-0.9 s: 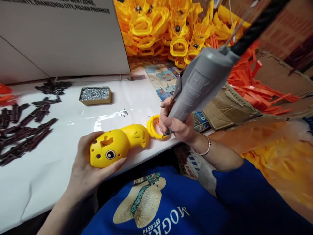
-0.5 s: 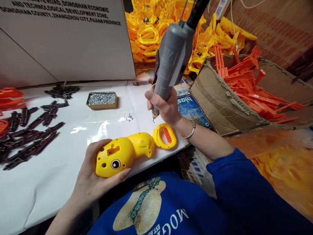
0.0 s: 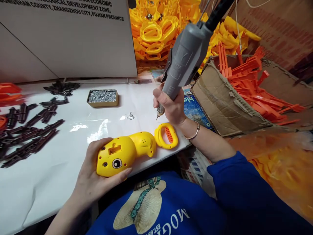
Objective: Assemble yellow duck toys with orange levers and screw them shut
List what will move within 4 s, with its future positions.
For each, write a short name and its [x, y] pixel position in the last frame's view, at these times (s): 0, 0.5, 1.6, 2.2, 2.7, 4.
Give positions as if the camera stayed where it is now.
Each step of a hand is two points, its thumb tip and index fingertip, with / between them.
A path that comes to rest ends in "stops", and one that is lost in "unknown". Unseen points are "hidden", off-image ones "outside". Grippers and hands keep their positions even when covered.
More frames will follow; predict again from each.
grey electric screwdriver: [182, 65] [225, 62] [203, 63] [194, 62] [188, 66] [201, 101]
left hand: [127, 165]/[112, 140] [128, 166]/[111, 141] [127, 162]/[108, 139] [128, 162]/[109, 139] [129, 161]/[108, 139] [133, 162]/[118, 140]
right hand: [151, 89]/[157, 91] [183, 87]/[179, 86] [163, 94]/[167, 106] [156, 94]/[163, 87] [154, 96]/[162, 95] [158, 142]/[153, 119]

